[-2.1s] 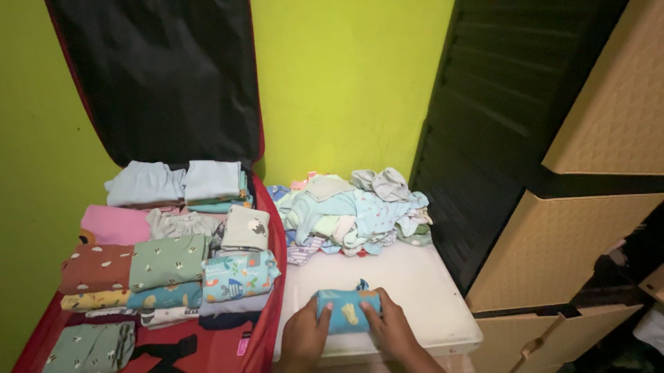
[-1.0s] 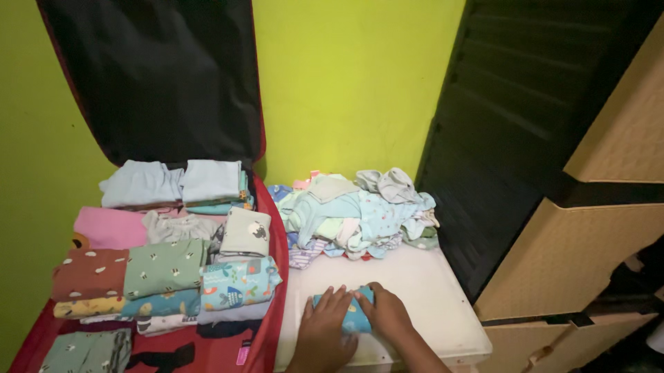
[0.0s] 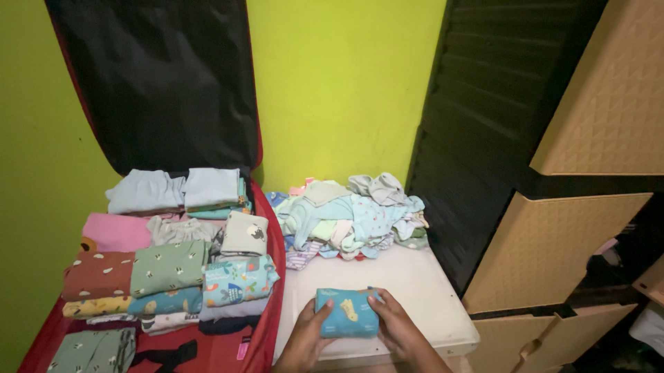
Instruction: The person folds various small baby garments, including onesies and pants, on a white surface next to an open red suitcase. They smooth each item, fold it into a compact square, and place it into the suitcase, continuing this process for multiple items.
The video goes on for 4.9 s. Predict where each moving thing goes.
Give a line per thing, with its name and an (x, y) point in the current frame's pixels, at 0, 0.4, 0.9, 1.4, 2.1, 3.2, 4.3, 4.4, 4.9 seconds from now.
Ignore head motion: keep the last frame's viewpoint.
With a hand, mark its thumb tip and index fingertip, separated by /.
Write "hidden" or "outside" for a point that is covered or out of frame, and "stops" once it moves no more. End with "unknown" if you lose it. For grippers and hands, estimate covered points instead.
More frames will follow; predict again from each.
folded teal printed baby garment: (348, 313) (347, 313) (335, 305) (257, 304) (104, 336) (104, 342) (79, 343) stops
left hand: (328, 301)/(333, 298) (328, 304)/(334, 300) (314, 297)/(319, 292) (225, 303)/(236, 291) (55, 334)/(63, 333) (72, 337)/(59, 346) (122, 282)/(107, 283) (156, 267)/(142, 264) (322, 271)/(314, 263)
right hand: (372, 295)/(365, 291) (372, 297)/(365, 295) (360, 290)/(353, 287) (282, 282)/(276, 279) (131, 326)/(142, 308) (126, 332)/(145, 332) (179, 285)/(189, 303) (209, 271)/(216, 289) (362, 269)/(363, 282)

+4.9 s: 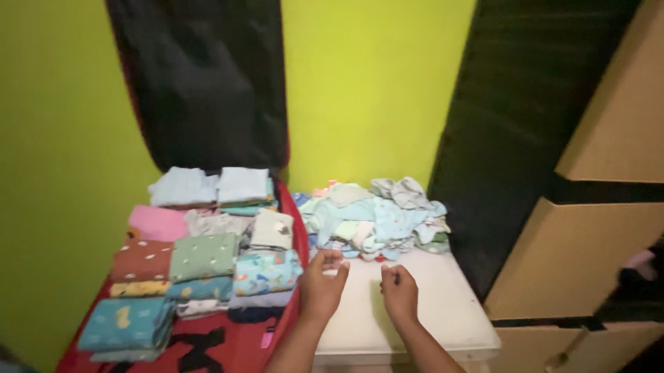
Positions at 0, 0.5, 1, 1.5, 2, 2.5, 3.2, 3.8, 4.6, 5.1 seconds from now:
light gray baby shirt: (399, 193) (399, 193) (399, 193) (399, 193) (395, 192) (394, 191) (420, 191) (401, 227) (373, 278) (370, 293)
left hand: (346, 265)/(339, 257) (347, 305)/(343, 298) (345, 306)/(343, 299) (344, 307)/(343, 300) (342, 309)/(345, 310) (345, 307)/(343, 308) (340, 307)/(339, 305) (379, 288)/(351, 241) (329, 274)/(324, 251) (358, 316)/(352, 303)
right hand: (384, 267)/(384, 280) (409, 300)/(409, 301) (411, 298)/(410, 300) (411, 235)/(412, 237) (397, 198)/(406, 186) (407, 183)/(412, 182) (472, 128)/(469, 130) (481, 112)/(468, 115) (443, 248)/(440, 245) (378, 316)/(375, 321)

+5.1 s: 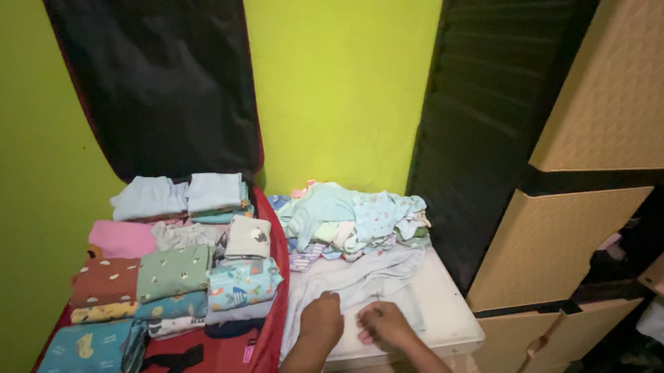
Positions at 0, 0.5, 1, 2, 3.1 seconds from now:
light gray baby shirt: (355, 290) (363, 303) (368, 330) (357, 332) (351, 336)
left hand: (343, 315)/(336, 303) (352, 304)/(357, 293) (349, 298)/(346, 286) (289, 274)/(283, 267) (315, 317)/(315, 307)
right hand: (364, 313)/(361, 318) (364, 300)/(364, 291) (391, 277)/(385, 270) (431, 257)/(434, 252) (367, 312)/(365, 315)

